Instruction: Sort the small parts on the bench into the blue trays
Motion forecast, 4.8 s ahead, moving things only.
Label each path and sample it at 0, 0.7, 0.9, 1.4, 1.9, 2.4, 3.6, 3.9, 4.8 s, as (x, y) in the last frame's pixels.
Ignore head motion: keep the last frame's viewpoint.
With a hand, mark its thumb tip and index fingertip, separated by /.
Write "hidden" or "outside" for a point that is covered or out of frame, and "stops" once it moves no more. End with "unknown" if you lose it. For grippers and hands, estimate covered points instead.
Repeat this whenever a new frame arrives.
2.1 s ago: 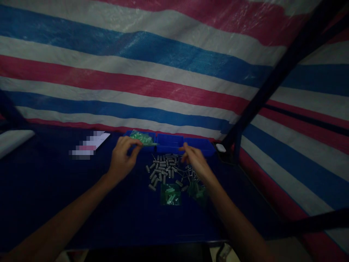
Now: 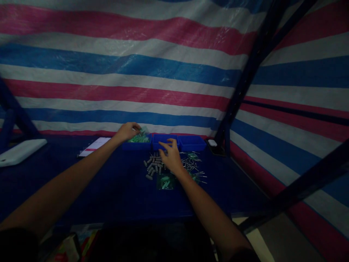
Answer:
small green plastic bag of parts: (165, 182) (165, 182) (165, 182) (168, 179) (159, 151) (160, 150) (168, 140) (143, 137) hidden
left hand: (141, 133)/(141, 132) (149, 140)/(150, 134) (168, 164)/(170, 157) (167, 178)/(170, 168) (158, 153)/(156, 145) (156, 156)/(162, 156) (141, 145)/(145, 135) (125, 142)/(126, 140) (142, 147)/(142, 144)
right hand: (161, 150)/(158, 143) (182, 143)/(182, 141) (190, 141)/(190, 141) (169, 150)/(168, 150) (166, 144)/(161, 149) (166, 149)/(167, 144) (169, 142)/(166, 143) (150, 136)/(146, 135) (193, 145)/(194, 145)

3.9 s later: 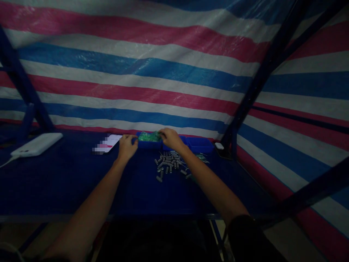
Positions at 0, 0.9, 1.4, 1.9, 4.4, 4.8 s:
small green plastic bag of parts: (201, 156) (201, 156) (192, 157) (177, 153) hidden hidden
left hand: (137, 140)/(137, 137) (154, 146)/(153, 143) (163, 152)/(164, 151) (170, 149)/(174, 158) unknown
right hand: (162, 135)/(158, 134) (201, 147)/(202, 147) (191, 157)/(190, 155) (183, 149)/(179, 149) (196, 178)/(194, 176) (196, 175)/(196, 172)

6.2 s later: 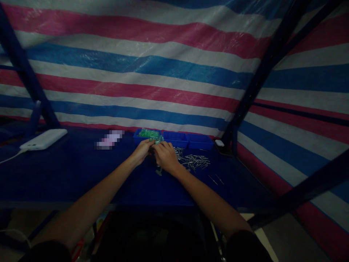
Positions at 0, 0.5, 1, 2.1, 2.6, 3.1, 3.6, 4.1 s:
small green plastic bag of parts: (156, 140) (167, 141) (159, 144) hidden (146, 133) hidden hidden hidden
right hand: (155, 153)/(152, 149) (167, 144)/(164, 143) (164, 148)/(160, 145) (163, 149)/(161, 145) (163, 149)/(162, 145) (167, 148)/(167, 145) (174, 149)/(174, 146) (170, 151)/(169, 149)

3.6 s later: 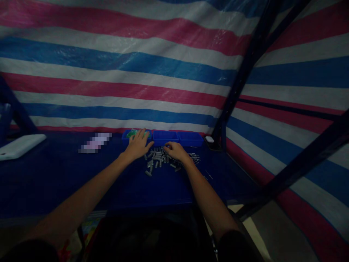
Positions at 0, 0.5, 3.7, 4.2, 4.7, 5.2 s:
left hand: (152, 142)/(149, 134) (145, 158)/(147, 157) unknown
right hand: (164, 147)/(164, 145) (159, 150)/(158, 148) (155, 146)/(157, 150) (154, 146)/(157, 151) (155, 145)/(158, 151) (158, 142)/(159, 149)

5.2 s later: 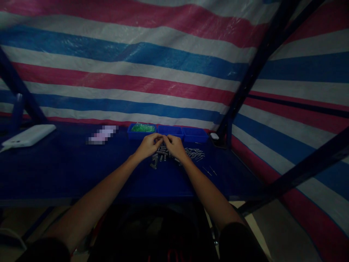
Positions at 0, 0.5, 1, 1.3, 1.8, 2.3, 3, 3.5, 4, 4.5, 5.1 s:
thin metal pin: (163, 137) (158, 139) (178, 131) (179, 133) hidden hidden hidden hidden hidden hidden hidden
thin metal pin: hidden hidden hidden hidden (158, 142) (160, 139) (176, 133) hidden hidden hidden hidden
thin metal pin: hidden hidden hidden hidden hidden hidden hidden hidden (155, 142) (159, 142) (165, 136)
left hand: (163, 140)/(164, 138) (156, 134)/(156, 146) (156, 151)/(154, 149) (151, 149)/(153, 150) (156, 140)/(156, 148) (159, 140)/(159, 141) (152, 142)/(156, 140) (152, 145)/(152, 146) (152, 140)/(154, 140) (158, 139)/(158, 140) (156, 138)/(156, 144)
right hand: (164, 136)/(164, 143) (160, 142)/(158, 139) (179, 132)/(179, 133) (179, 133)/(180, 134) (159, 145)/(158, 140) (161, 140)/(161, 144) (175, 133)/(176, 135) (185, 133)/(186, 132) (178, 135)/(178, 134) (161, 143)/(161, 144) (168, 136)/(167, 138)

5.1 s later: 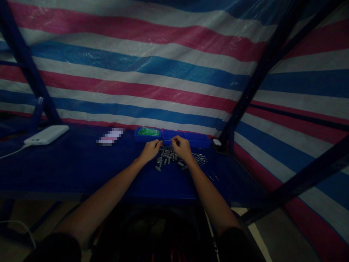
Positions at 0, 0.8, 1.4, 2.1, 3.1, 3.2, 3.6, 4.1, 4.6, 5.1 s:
left hand: (161, 142)/(161, 147) (159, 149)/(159, 147) (159, 148)/(159, 147) (158, 145)/(159, 144) (156, 147)/(159, 145) (156, 146)/(160, 145) (158, 147)/(162, 146) (162, 146)/(162, 147) (163, 147)/(161, 149) (164, 148)/(162, 150)
right hand: (173, 140)/(171, 142) (197, 140)/(197, 140) (193, 141)/(194, 141) (192, 139)/(193, 140) (193, 140)/(192, 140) (192, 140)/(191, 140) (192, 140)/(190, 140) (190, 140)/(189, 139) stops

